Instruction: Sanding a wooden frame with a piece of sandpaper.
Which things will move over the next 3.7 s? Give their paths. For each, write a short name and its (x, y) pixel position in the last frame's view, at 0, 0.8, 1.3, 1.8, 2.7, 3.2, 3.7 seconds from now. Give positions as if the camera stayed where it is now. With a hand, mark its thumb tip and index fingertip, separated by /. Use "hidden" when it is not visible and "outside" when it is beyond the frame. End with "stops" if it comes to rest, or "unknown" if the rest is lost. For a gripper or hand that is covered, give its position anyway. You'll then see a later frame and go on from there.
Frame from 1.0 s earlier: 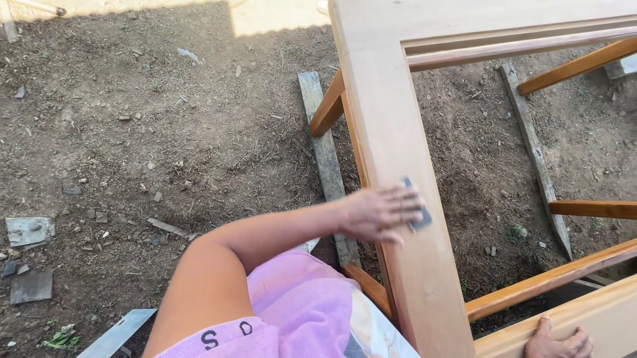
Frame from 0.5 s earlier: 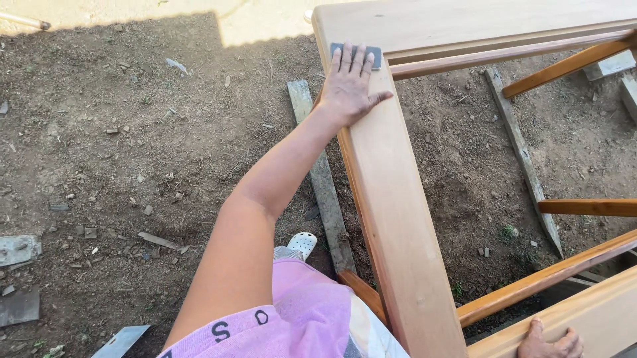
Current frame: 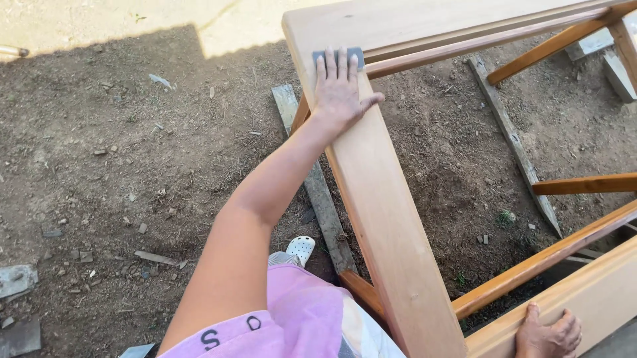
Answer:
small dark gray sandpaper piece: (337, 61) (385, 174) (346, 89) (339, 67) (362, 128) (438, 310) (420, 234)
left hand: (384, 96)/(352, 53) (395, 236)/(408, 186) (386, 134)/(374, 83) (375, 105)/(361, 59) (403, 176)/(389, 124) outside/(464, 322) (451, 293)/(448, 235)
right hand: (530, 307)/(562, 316) (529, 302)/(564, 310) (532, 300)/(568, 308) (528, 304)/(564, 315) (530, 295)/(565, 304) (531, 285)/(556, 291) (533, 270)/(556, 276)

